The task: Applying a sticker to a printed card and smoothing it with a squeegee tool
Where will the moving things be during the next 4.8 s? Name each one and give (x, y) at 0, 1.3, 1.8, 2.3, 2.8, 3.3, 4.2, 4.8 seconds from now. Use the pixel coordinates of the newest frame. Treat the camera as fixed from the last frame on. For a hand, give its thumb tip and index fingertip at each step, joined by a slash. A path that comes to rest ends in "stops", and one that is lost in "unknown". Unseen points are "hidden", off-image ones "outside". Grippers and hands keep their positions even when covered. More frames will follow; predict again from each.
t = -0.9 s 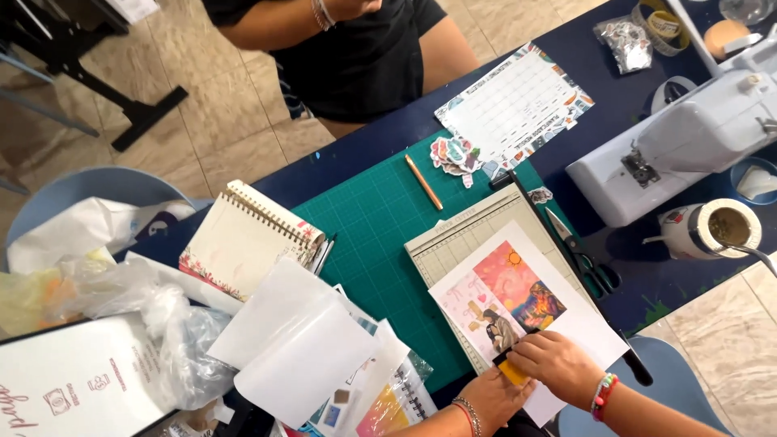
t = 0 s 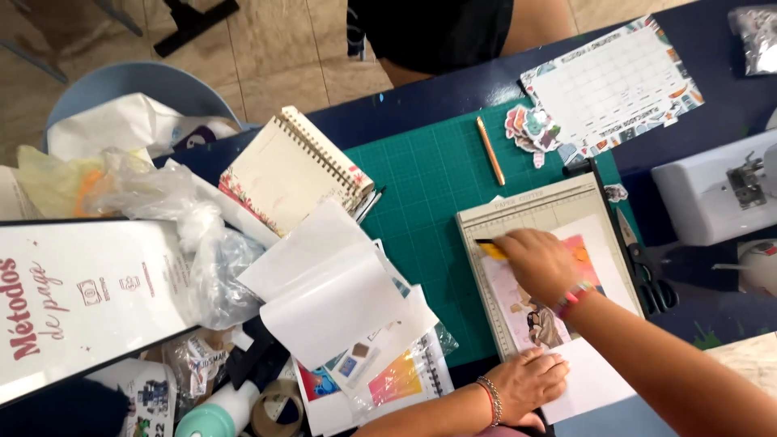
yellow squeegee with black edge: (493, 249) (559, 218) (536, 321) (532, 219) (559, 323) (564, 217) (579, 221) (513, 335)
white sheet with two colorful printed pictures: (568, 318) (565, 320) (540, 305) (543, 315) (538, 310) (545, 319) (546, 316) (549, 298)
left hand: (541, 435)/(564, 379) (532, 432)/(554, 382) outside/(556, 380) (540, 403)/(557, 376) (554, 384)/(560, 373) (542, 430)/(565, 375) (558, 433)/(566, 374) (525, 420)/(532, 369)
right hand: (512, 262)/(497, 246) (567, 230)/(557, 216) (557, 326)/(545, 317) (546, 225)/(540, 219) (574, 327)/(571, 320) (587, 216)/(584, 219) (601, 229)/(592, 228) (532, 345)/(517, 332)

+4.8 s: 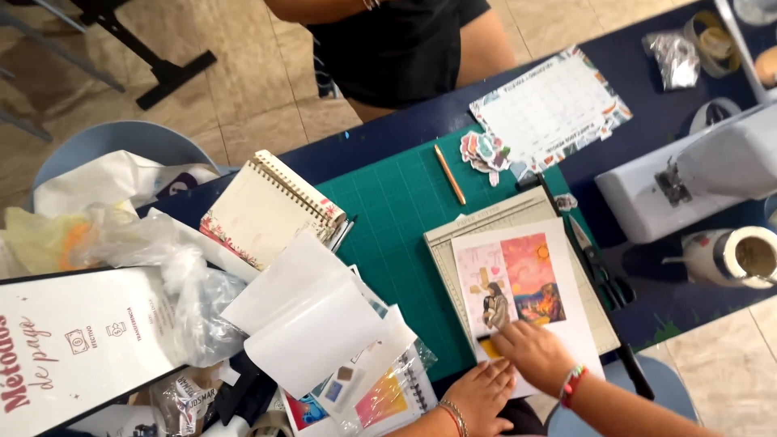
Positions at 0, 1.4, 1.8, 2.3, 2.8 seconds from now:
yellow squeegee with black edge: (492, 346) (533, 335) (503, 298) (556, 277) (467, 308)
white sheet with two colorful printed pictures: (524, 307) (528, 336) (529, 334) (527, 322) (543, 327)
left hand: (512, 429)/(515, 377) (517, 418)/(523, 376) (517, 419)/(523, 374) (524, 389)/(543, 372) (507, 394)/(486, 332)
right hand: (511, 354)/(495, 342) (546, 335)/(532, 327) (516, 301)/(507, 287) (557, 283)/(557, 266) (479, 322)/(474, 305)

